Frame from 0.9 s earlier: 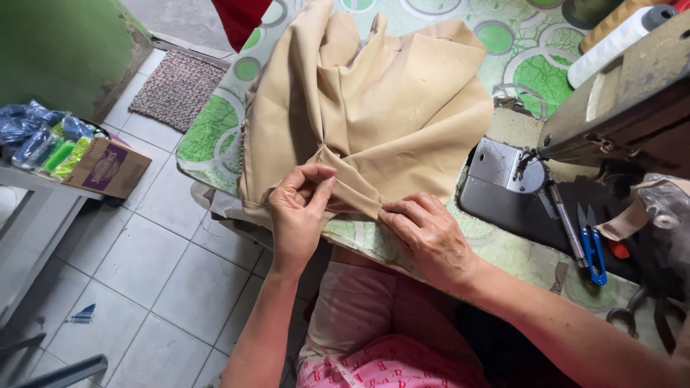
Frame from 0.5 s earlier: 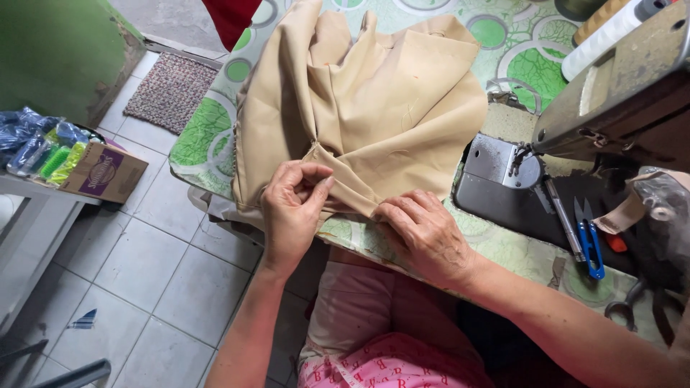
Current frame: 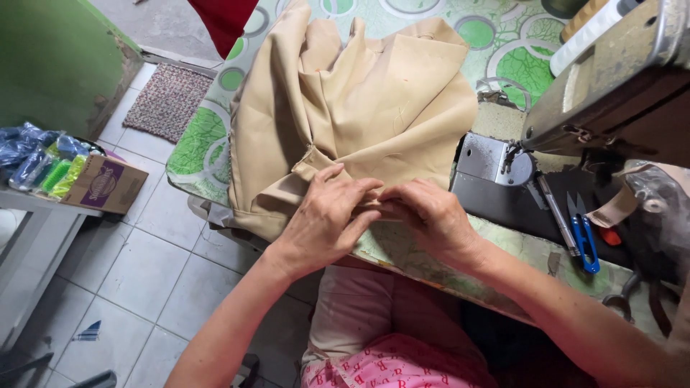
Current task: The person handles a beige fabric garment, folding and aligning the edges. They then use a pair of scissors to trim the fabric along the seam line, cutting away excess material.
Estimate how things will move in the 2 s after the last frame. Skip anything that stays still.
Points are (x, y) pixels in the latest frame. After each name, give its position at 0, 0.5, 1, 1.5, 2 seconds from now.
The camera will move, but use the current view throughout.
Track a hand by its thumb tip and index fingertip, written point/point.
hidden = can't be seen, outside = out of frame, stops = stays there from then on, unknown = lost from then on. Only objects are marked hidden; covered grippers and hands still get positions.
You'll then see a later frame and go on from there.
beige fabric garment: (347, 121) (342, 118) (331, 135) (308, 148) (306, 142)
left hand: (373, 211)/(381, 183) (314, 157)/(327, 158) (250, 194)/(270, 181) (337, 251)/(356, 229) (301, 265)/(295, 262)
right hand: (389, 202)/(381, 199) (416, 182)/(412, 173) (396, 212)/(381, 208) (407, 153)/(396, 127) (430, 138)/(414, 121)

